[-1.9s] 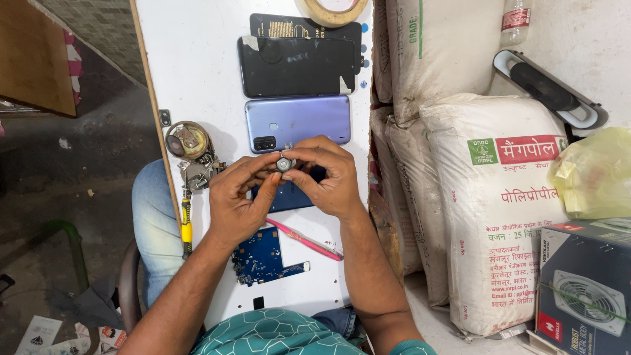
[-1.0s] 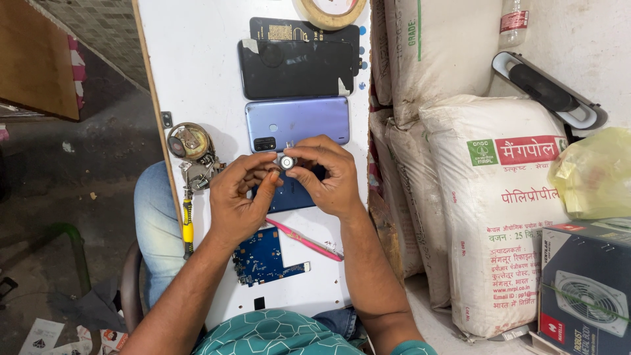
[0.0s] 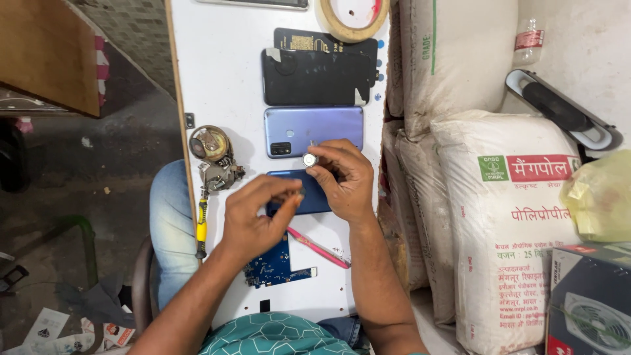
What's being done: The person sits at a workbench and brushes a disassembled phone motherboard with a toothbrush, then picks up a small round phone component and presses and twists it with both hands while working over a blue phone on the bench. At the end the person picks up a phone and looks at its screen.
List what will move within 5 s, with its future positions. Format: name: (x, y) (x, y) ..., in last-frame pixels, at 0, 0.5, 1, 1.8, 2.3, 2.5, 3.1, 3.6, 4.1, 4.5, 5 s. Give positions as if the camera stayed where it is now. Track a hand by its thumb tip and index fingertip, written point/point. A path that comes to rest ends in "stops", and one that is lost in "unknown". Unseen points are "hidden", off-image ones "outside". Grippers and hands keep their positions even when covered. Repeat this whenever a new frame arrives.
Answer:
small round phone speaker: (310, 159) (301, 161) (288, 162) (300, 163) (300, 161) (300, 162) (295, 162) (295, 163) (304, 157) stops
clump of metal speaker magnets: (215, 157) (215, 157) (215, 157) (215, 157) (219, 198) (209, 148) (234, 28) (241, 59) stops
yellow and black screwdriver: (201, 229) (201, 229) (201, 229) (201, 229) (208, 239) (191, 191) (239, 117) (260, 126) (260, 126) (240, 125) (234, 122)
left hand: (293, 196)/(294, 182) (279, 258)/(279, 250) (433, 204)/(492, 182) (246, 254)/(183, 200) (234, 223)/(164, 178) (219, 177)/(145, 122) (257, 69)/outside (243, 91)/(177, 25) (262, 175)/(246, 129) (240, 172)/(241, 128) (235, 122)/(219, 71)
right hand: (308, 169)/(311, 149) (298, 170)/(302, 151) (284, 173)/(289, 150) (297, 172)/(300, 153) (298, 170)/(302, 153) (296, 171)/(300, 152) (293, 171)/(296, 153) (293, 172)/(296, 153) (300, 164)/(308, 146) (299, 166)/(305, 149) (299, 167)/(304, 149)

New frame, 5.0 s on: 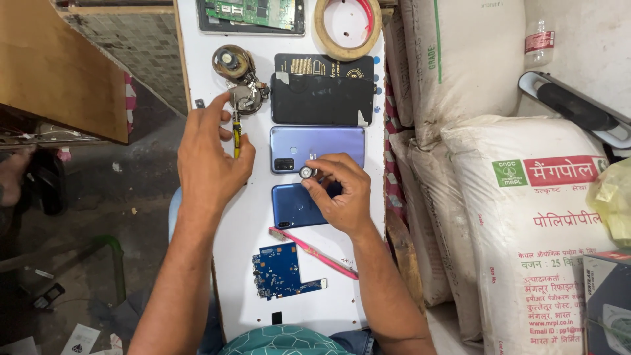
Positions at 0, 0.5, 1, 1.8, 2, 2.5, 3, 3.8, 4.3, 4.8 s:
small round phone speaker: (307, 173) (303, 174) (304, 174) (338, 157) (339, 155) (305, 175) (325, 164) (336, 151) (332, 140) (318, 163)
yellow and black screwdriver: (237, 141) (228, 160) (232, 212) (253, 215) (253, 215) (253, 215) (253, 215) (253, 215) hidden hidden
left hand: (242, 141)/(226, 96) (231, 135)/(228, 87) (254, 196)/(235, 153) (264, 176)/(234, 122) (264, 177)/(234, 124) (284, 186)/(273, 158) (315, 172)/(317, 153) (327, 168)/(324, 151) (323, 150)/(323, 133) (309, 165)/(312, 148)
right hand: (304, 180)/(308, 163) (302, 182)/(305, 165) (302, 183)/(305, 166) (336, 162)/(345, 149) (336, 161)/(345, 148) (308, 182)/(312, 166) (326, 170)/(329, 154) (342, 153)/(357, 132) (341, 143)/(343, 132) (331, 172)/(332, 166)

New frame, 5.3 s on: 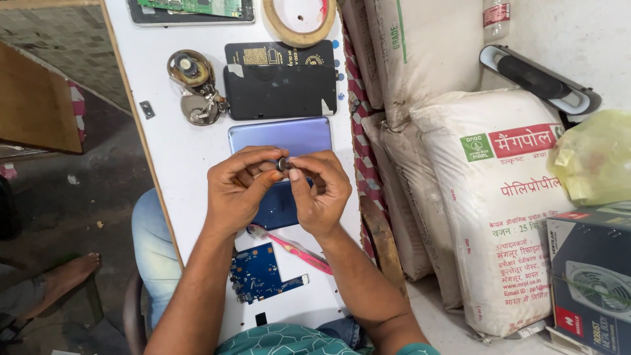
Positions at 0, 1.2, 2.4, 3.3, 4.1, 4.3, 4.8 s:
left hand: (278, 172)/(277, 154) (276, 175)/(271, 159) (272, 176)/(270, 169) (272, 174)/(267, 166) (276, 175)/(271, 165) (279, 175)/(274, 163) (280, 175)/(278, 160)
right hand: (294, 170)/(294, 161) (289, 176)/(289, 171) (281, 180)/(281, 179) (282, 177)/(285, 176) (284, 174)/(285, 174) (283, 173)/(287, 173) (291, 171)/(297, 167)

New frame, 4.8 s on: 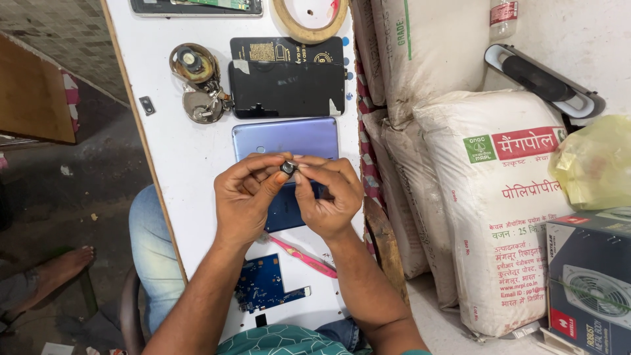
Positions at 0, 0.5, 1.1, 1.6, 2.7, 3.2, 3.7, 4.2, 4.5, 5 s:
small round phone speaker: (288, 168) (288, 170) (286, 169) (285, 170) (273, 161) (291, 152) (298, 149) (285, 153) (289, 160) (139, 147)
left hand: (284, 176)/(282, 161) (281, 177)/(284, 159) (280, 176)/(284, 158) (280, 175)/(284, 161) (273, 170)/(267, 163) (292, 164)/(289, 154) (298, 161)/(295, 151) (290, 163)/(274, 129) (291, 169)/(281, 149) (121, 158)/(133, 150)
right hand: (296, 172)/(302, 168) (302, 172)/(305, 165) (308, 168)/(314, 158) (297, 175)/(298, 164) (304, 156)/(307, 154) (310, 143)/(312, 143) (237, 51)/(243, 50) (315, 149)/(323, 127) (309, 152)/(311, 146) (303, 156)/(303, 150)

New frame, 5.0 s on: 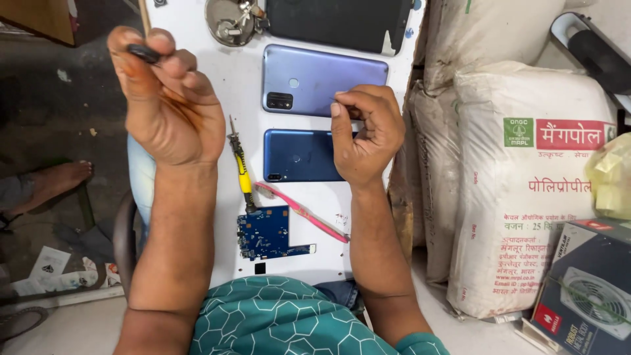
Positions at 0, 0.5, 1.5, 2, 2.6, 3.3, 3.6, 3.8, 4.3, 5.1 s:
small round phone speaker: (144, 52) (298, 98) (326, 110) (315, 109) (319, 113) (321, 112) (324, 114) (324, 114) (319, 111) (316, 125)
left hand: (121, 62)/(136, 54) (293, 101)/(287, 94) (326, 124)/(324, 109) (311, 107)/(313, 106) (310, 115)/(313, 112) (310, 120)/(315, 112) (314, 124)/(319, 113) (317, 125)/(321, 112) (312, 117)/(319, 111) (303, 122)/(315, 124)
right hand: (337, 102)/(340, 95) (337, 106)/(341, 100) (339, 105)/(341, 102) (342, 119)/(345, 115) (335, 123)/(338, 119) (336, 120)/(341, 117) (337, 119)/(342, 116) (335, 119)/(340, 116) (330, 118)/(333, 113) (328, 131)/(331, 132)

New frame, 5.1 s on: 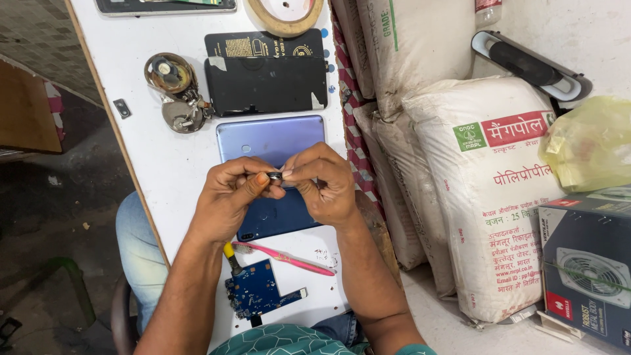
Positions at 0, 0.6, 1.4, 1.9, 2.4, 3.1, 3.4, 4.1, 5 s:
small round phone speaker: (275, 176) (272, 171) (276, 167) (272, 168) (271, 172) (267, 183) (263, 185) (270, 179) (272, 168)
left hand: (265, 175)/(276, 175) (260, 172)/(270, 168) (266, 171)/(272, 168) (267, 174)/(267, 156) (268, 180)/(269, 161) (266, 193)/(263, 174) (262, 193)/(258, 176) (264, 188)/(265, 168) (269, 176)/(268, 155)
right hand: (285, 178)/(288, 179) (282, 178)/(286, 173) (283, 169)/(285, 161) (282, 175)/(286, 169) (279, 178)/(284, 173) (273, 191)/(277, 189) (269, 192)/(272, 194) (282, 182)/(285, 174) (279, 172)/(280, 170)

